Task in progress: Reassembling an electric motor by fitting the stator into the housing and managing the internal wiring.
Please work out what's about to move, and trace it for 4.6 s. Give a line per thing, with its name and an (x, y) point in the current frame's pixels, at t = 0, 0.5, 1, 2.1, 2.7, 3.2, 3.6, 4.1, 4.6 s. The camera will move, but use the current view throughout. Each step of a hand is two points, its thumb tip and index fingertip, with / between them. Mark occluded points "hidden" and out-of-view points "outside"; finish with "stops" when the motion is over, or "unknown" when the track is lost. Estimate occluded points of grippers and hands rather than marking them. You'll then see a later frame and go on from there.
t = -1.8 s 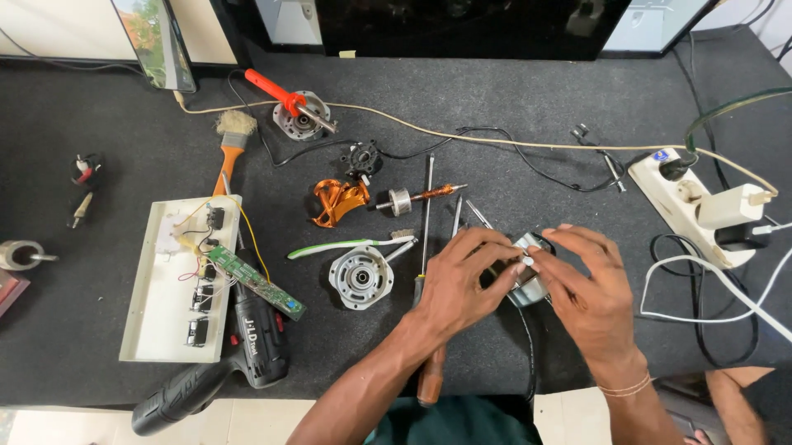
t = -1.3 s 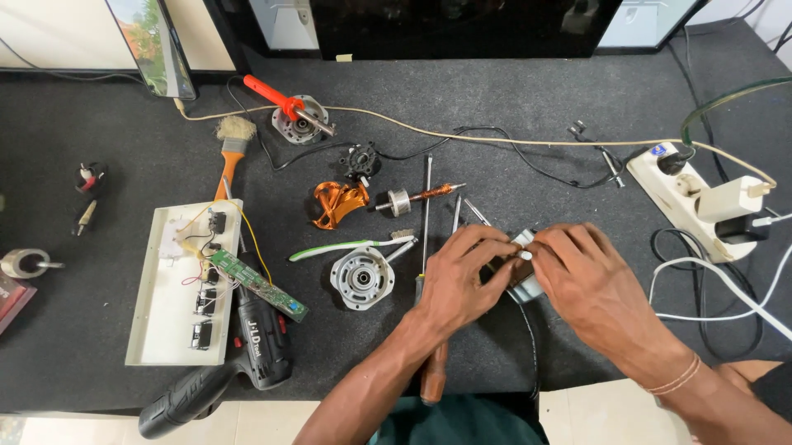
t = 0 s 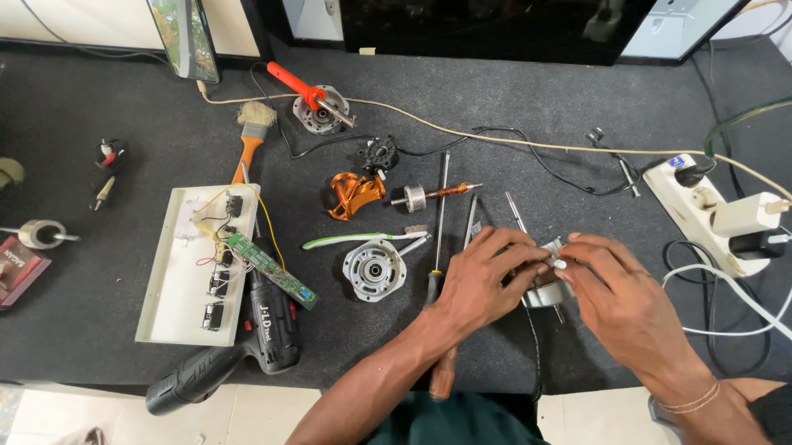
silver electric motor: (546, 279) (548, 277) (548, 273) (559, 273) (561, 269) (550, 267) (556, 271) (552, 269) (554, 258)
left hand: (542, 264)/(546, 254) (541, 258)/(542, 252) (545, 256)/(544, 251) (555, 265)/(557, 245) (569, 251)/(558, 247) (556, 248)/(551, 241) (553, 245)/(558, 241) (524, 219)/(534, 211) (456, 184)/(453, 192)
right hand: (563, 273)/(565, 267) (561, 256)/(571, 260) (561, 257)/(568, 267) (572, 295)/(568, 263) (577, 271)/(580, 248) (576, 262)/(565, 251) (597, 259)/(582, 245) (594, 256)/(569, 242) (580, 227)/(553, 225)

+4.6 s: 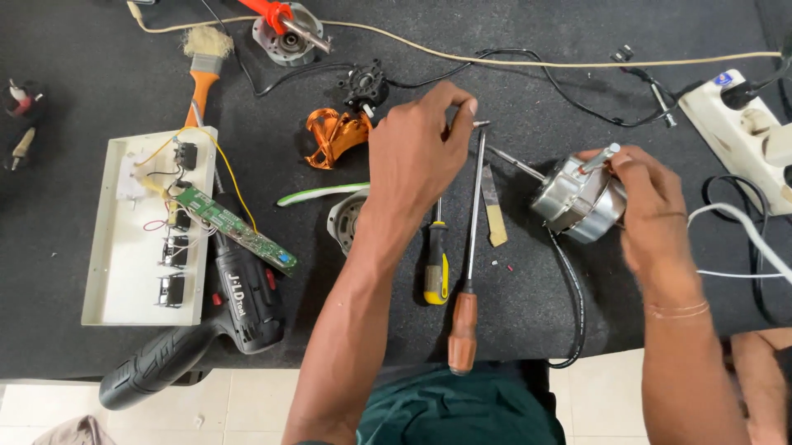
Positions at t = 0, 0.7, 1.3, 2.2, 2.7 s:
left hand: (466, 107)/(462, 119) (450, 99)/(431, 122) (508, 195)/(468, 173) (502, 191)/(482, 189) (511, 177)/(479, 178)
right hand: (618, 158)/(583, 159) (559, 96)/(573, 139) (559, 97)/(568, 139) (554, 94)/(556, 130) (583, 73)/(575, 116)

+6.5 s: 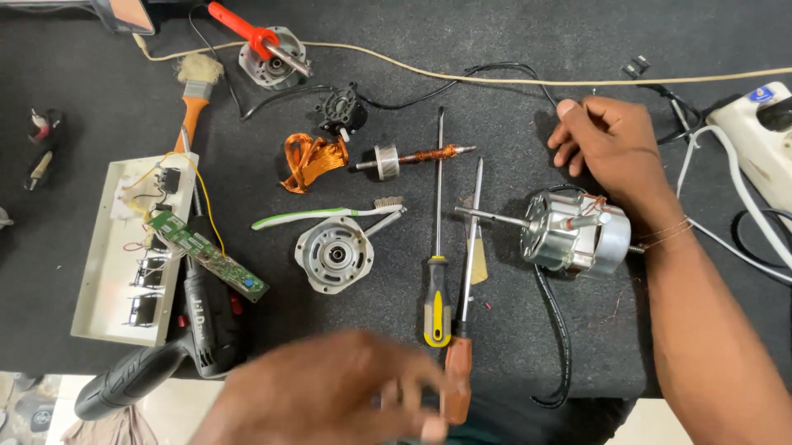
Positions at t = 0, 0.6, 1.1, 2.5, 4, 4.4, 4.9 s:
copper wire coil bundle: (313, 159) (313, 159) (313, 159) (313, 159) (509, 95) (518, 109) (528, 119)
right hand: (559, 102)/(554, 142) (559, 98)/(555, 140) (549, 102)/(548, 140) (541, 117)/(550, 150) (542, 127)/(547, 88) (547, 138)/(539, 114) (567, 112)/(559, 86)

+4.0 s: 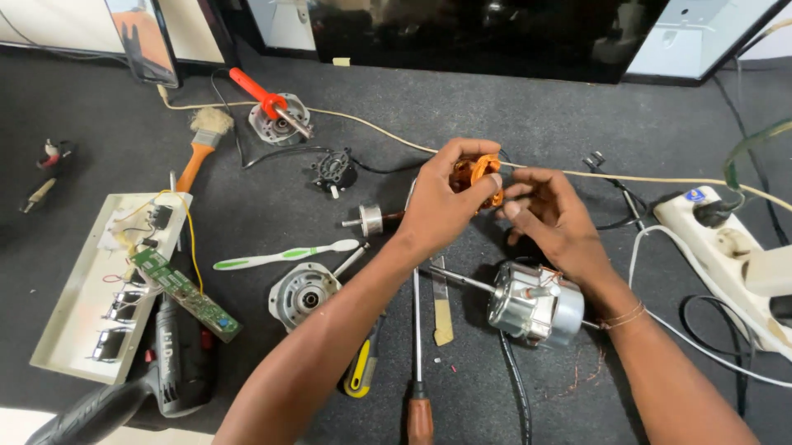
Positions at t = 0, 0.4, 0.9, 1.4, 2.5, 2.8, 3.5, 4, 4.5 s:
copper wire coil bundle: (479, 180) (487, 193) (496, 201) (510, 202) (516, 221) (514, 216) (503, 214) stops
left hand: (495, 181)/(495, 145) (473, 220)/(492, 138) (494, 195)/(492, 158) (505, 207)/(501, 166) (488, 217)/(490, 206) (488, 217)/(487, 206) (491, 220)/(489, 207) (495, 221)/(493, 211) (497, 204)/(492, 199)
right hand: (507, 210)/(513, 178) (511, 220)/(506, 198) (528, 199)/(523, 176) (521, 210)/(523, 178) (508, 210)/(512, 203) (515, 213)/(518, 202) (516, 202)/(507, 185) (523, 198)/(504, 183) (538, 196)/(511, 181)

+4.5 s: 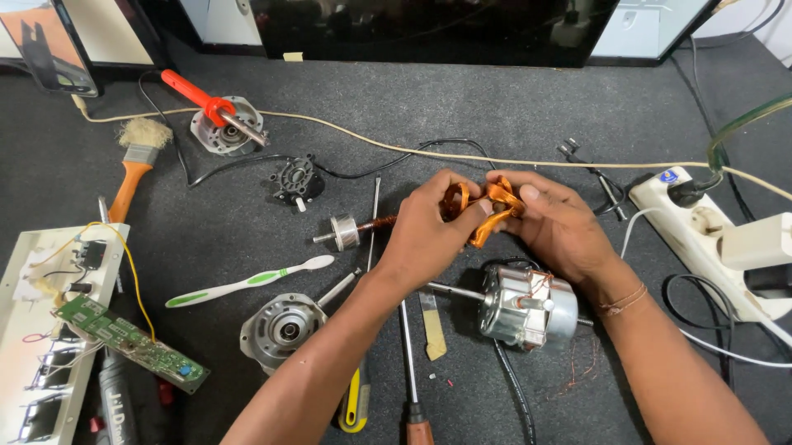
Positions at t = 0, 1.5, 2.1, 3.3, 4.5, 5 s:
copper wire coil bundle: (488, 209) (486, 188) (494, 190) (482, 188) (492, 193) (508, 186)
left hand: (485, 202)/(477, 197) (455, 178)/(452, 168) (506, 194)/(476, 217) (500, 208)/(490, 208) (507, 219)/(505, 215) (481, 188)/(467, 205)
right hand: (524, 190)/(493, 174) (488, 217)/(488, 185) (497, 210)/(513, 196) (504, 202)/(499, 189) (514, 188)/(498, 188) (546, 174)/(526, 191)

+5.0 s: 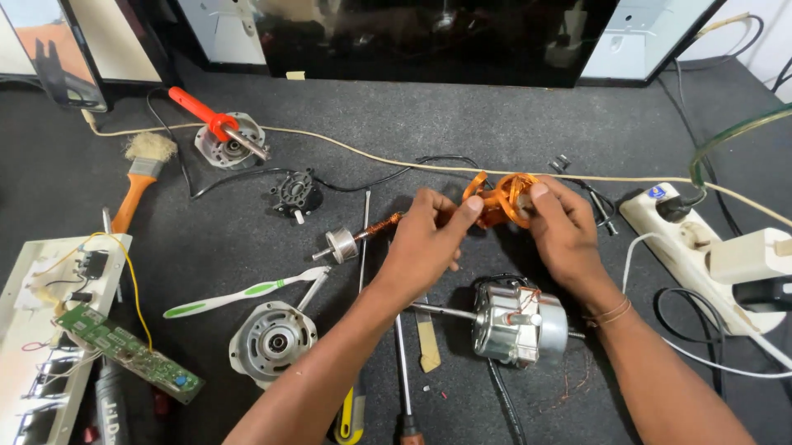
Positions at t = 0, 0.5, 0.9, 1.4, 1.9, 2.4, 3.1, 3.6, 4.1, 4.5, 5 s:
copper wire coil bundle: (501, 201) (506, 213) (501, 216) (500, 219) (496, 222) (490, 210) (490, 217) (491, 199) (489, 200) (483, 203) (482, 204)
left hand: (474, 203)/(461, 219) (481, 215)/(470, 219) (475, 213)/(457, 212) (486, 238)/(468, 237) (482, 236)/(461, 233) (483, 228)/(464, 225) (484, 235)/(471, 233) (479, 229)/(454, 197) (487, 232)/(474, 216) (474, 234)/(469, 223) (478, 233)/(471, 232)
right hand: (537, 190)/(518, 206) (528, 184)/(511, 197) (537, 184)/(497, 189) (506, 217)/(485, 188) (522, 205)/(477, 196) (483, 229)/(491, 179) (481, 234)/(478, 185) (499, 210)/(524, 182) (492, 209)/(508, 183) (496, 211)/(511, 182) (501, 211)/(507, 172)

